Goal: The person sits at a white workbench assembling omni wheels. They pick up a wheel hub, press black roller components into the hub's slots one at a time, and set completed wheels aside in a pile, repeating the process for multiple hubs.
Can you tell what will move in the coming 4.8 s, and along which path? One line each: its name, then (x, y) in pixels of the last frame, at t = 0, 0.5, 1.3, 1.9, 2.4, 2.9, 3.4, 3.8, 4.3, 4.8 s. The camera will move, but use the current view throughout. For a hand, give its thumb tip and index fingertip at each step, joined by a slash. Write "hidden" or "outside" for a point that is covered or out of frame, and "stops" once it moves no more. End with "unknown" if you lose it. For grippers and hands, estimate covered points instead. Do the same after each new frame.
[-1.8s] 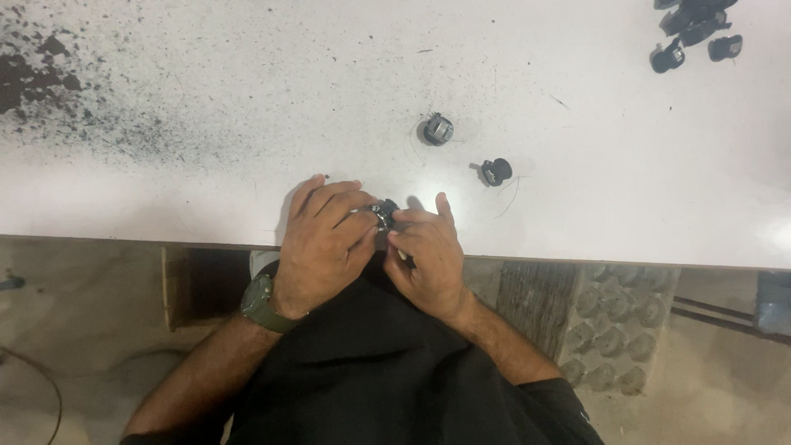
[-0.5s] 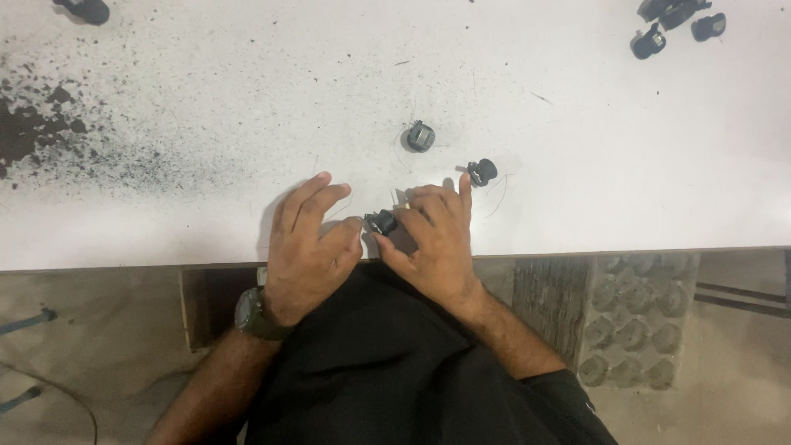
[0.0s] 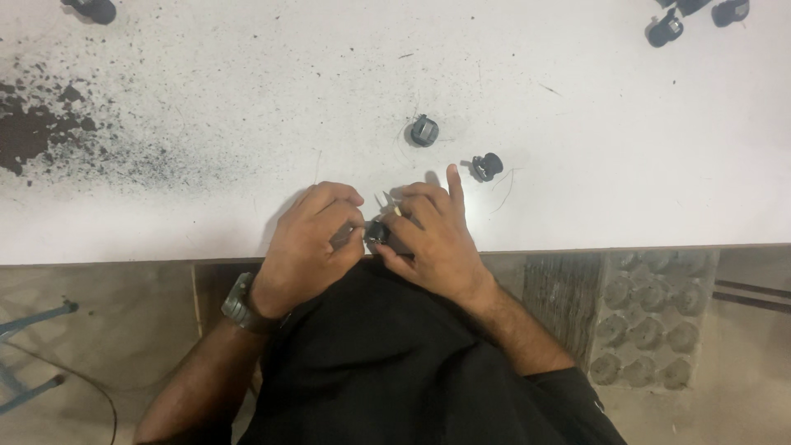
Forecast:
black coil bobbin: (377, 232) (382, 226) (394, 230) (443, 202) (489, 173) stops
black coil bobbin: (424, 131) (424, 131) (424, 131) (424, 131) (418, 156) (388, 199) (400, 202) stops
small taped snips: (394, 208) (420, 225) (412, 262) (451, 235) (487, 200) (441, 195) (428, 182) (430, 188) stops
left hand: (358, 231)/(354, 221) (362, 238)/(353, 236) (377, 239)/(373, 234) (391, 210)/(390, 203) (411, 174)/(410, 151) (391, 236)/(381, 199) (391, 221)/(395, 204) (395, 231)/(400, 223) (381, 247)/(387, 218) (391, 226)/(390, 212)
right hand: (381, 251)/(383, 221) (400, 246)/(402, 232) (402, 257)/(404, 246) (441, 228)/(444, 217) (483, 203)/(486, 192) (432, 226)/(427, 207) (404, 228)/(412, 191) (407, 225)/(418, 201) stops

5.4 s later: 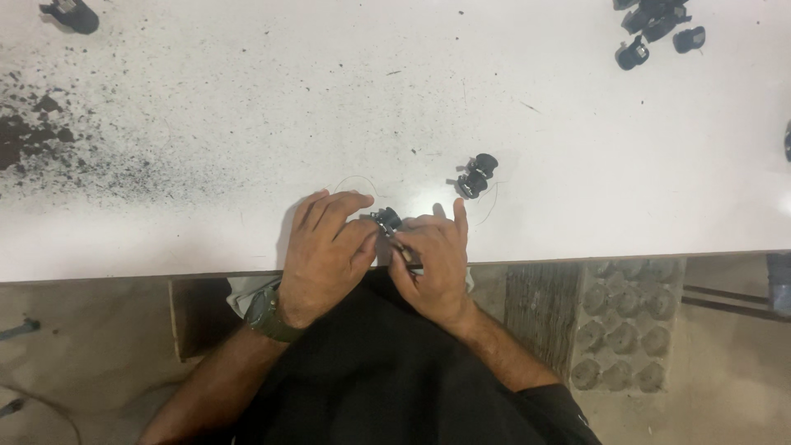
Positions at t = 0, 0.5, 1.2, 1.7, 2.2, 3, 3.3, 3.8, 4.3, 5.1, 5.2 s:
black coil bobbin: (387, 220) (384, 223) (385, 223) (384, 220) (384, 224) (373, 236) (373, 233) (381, 236) (390, 231) (472, 177) (478, 178)
small taped snips: (408, 256) (404, 261) (406, 265) (397, 253) (404, 204) (392, 213) (398, 209) (404, 270) (411, 262) (490, 180) (486, 184)
left hand: (372, 237)/(371, 228) (376, 241)/(373, 236) (373, 234)/(370, 224) (371, 234)/(370, 223) (364, 234)/(362, 224) (358, 243)/(354, 232) (356, 240)/(345, 242) (367, 246)/(357, 243) (381, 245)/(371, 241) (201, 148)/(179, 136) outside
right hand: (396, 249)/(400, 236) (389, 249)/(394, 239) (396, 250)/(392, 246) (392, 246)/(385, 239) (380, 239)/(392, 212) (373, 252)/(378, 225) (383, 248)/(386, 224) (392, 261)/(393, 251) (401, 248)/(398, 242) (483, 190)/(490, 178) (477, 192)/(484, 179)

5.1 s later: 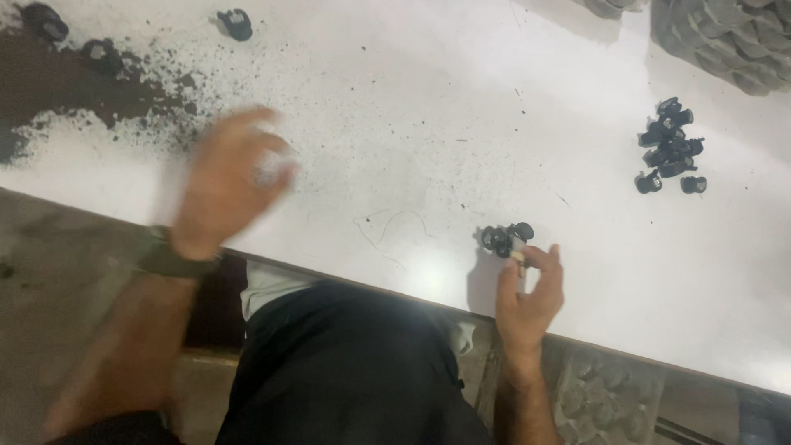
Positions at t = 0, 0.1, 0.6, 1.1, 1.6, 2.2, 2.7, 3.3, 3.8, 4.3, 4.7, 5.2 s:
black coil bobbin: (101, 56) (101, 56) (228, 133) (325, 194) (398, 239) (411, 264) stops
black coil bobbin: (43, 22) (118, 58) (308, 151) (439, 215) (433, 223) stops
small taped snips: (518, 253) (515, 256) (347, 272) (486, 266) (455, 270) (440, 253) (444, 270) (422, 305) (419, 305) (412, 305) (414, 296) (435, 254)
left hand: (304, 156)/(295, 142) (176, 42)/outside (359, 91)/(354, 54) (428, 227)/(456, 186) (401, 253)/(400, 229) (400, 283)/(401, 266) (397, 279)/(404, 267) (394, 278)/(395, 272) (397, 278)/(399, 269) (394, 277)/(394, 271) (392, 275)/(396, 267) (387, 271)/(391, 250)
right hand: (510, 260)/(519, 251) (505, 261)/(514, 251) (355, 277)/(357, 267) (485, 272)/(488, 268) (450, 286)/(445, 275) (413, 282)/(429, 259) (422, 289)/(430, 276) (411, 296)/(417, 285) (408, 299)/(414, 290) (405, 296)/(411, 295) (409, 288)/(410, 281) (406, 280)/(423, 258)

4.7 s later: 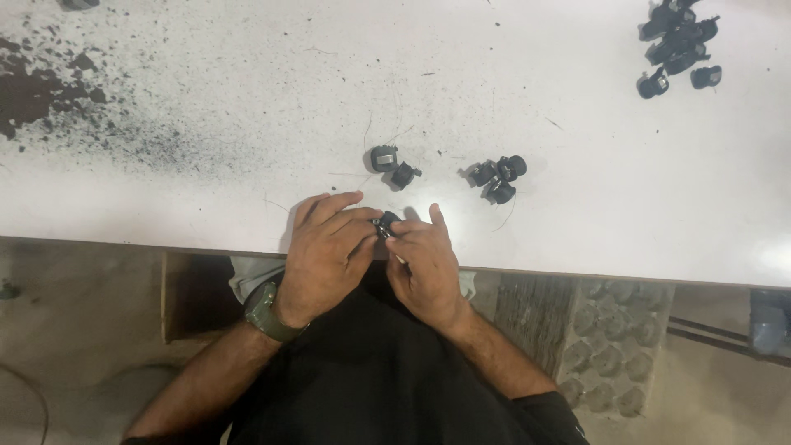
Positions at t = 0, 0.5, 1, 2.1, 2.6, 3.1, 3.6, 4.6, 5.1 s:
black coil bobbin: (387, 225) (388, 223) (382, 239) (393, 237) (469, 197) (482, 193) stops
black coil bobbin: (403, 176) (403, 176) (403, 176) (403, 176) (403, 176) (394, 231) (393, 232) (392, 230) (405, 239)
small taped snips: (399, 256) (415, 207) (399, 217) (413, 272) (479, 229) (435, 216) (413, 212) stops
left hand: (371, 239)/(373, 230) (365, 235)/(365, 213) (371, 240)/(368, 232) (381, 247)/(370, 244) (403, 209)/(382, 191) (385, 241)/(393, 210) (386, 253)/(387, 240) (363, 248)/(364, 238) (398, 272)/(400, 261)
right hand: (394, 248)/(391, 242) (389, 240)/(402, 214) (383, 256)/(389, 226) (400, 262)/(403, 253) (471, 222)/(480, 212) (422, 245)/(422, 224) (390, 250)/(402, 222) (385, 246)/(406, 225) (386, 252)/(408, 224)

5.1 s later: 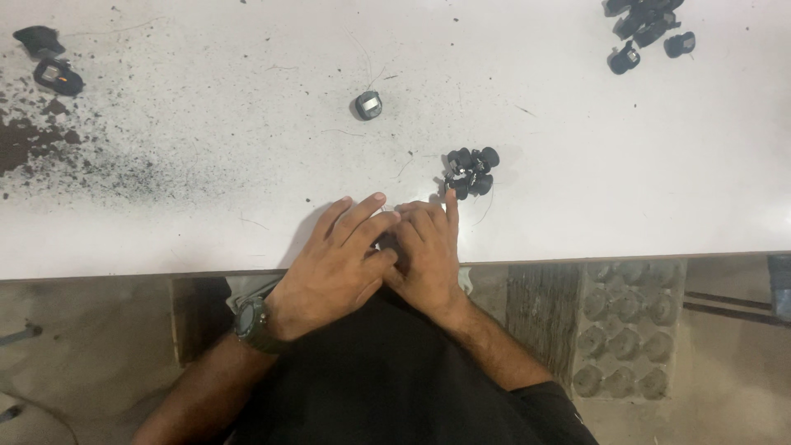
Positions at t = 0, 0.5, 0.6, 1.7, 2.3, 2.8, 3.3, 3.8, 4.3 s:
black coil bobbin: (383, 241) (371, 231) (370, 231) (372, 228) (369, 228) (370, 227) (367, 225) (369, 233) (365, 243)
small taped snips: (393, 216) (394, 215) (394, 214) (394, 264) (391, 265) (391, 263) (392, 204) (392, 215) (388, 224)
left hand: (384, 275)/(385, 264) (336, 282)/(329, 272) (358, 279)/(354, 268) (364, 247)/(358, 245) (357, 241)/(356, 236) (357, 241)/(358, 232) (351, 238)/(345, 208) (347, 243)/(345, 234) (347, 255)/(345, 242)
right hand: (371, 256)/(389, 226) (366, 244)/(388, 226) (369, 245)/(386, 226) (382, 253)/(385, 249) (383, 258)/(386, 256) (383, 250)/(379, 248) (371, 247)/(384, 213) (371, 246)/(381, 224) (372, 257)/(374, 232)

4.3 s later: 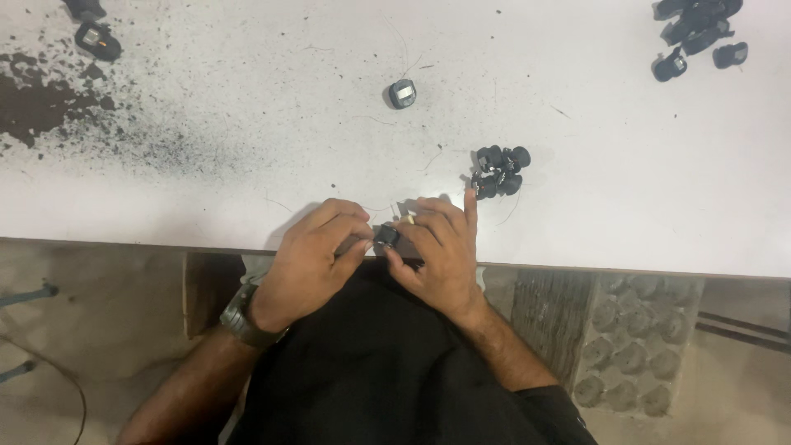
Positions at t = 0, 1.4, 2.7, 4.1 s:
black coil bobbin: (386, 235) (395, 232) (472, 158) (472, 158)
black coil bobbin: (402, 94) (402, 94) (407, 100) (391, 225)
small taped snips: (409, 218) (414, 264) (413, 209) (410, 204)
left hand: (367, 245)/(367, 232) (383, 243)/(374, 237) (425, 110)/(394, 96) (382, 242)/(391, 223)
right hand: (390, 250)/(395, 225) (401, 259)/(409, 250) (423, 235)/(414, 223) (392, 244)/(402, 211)

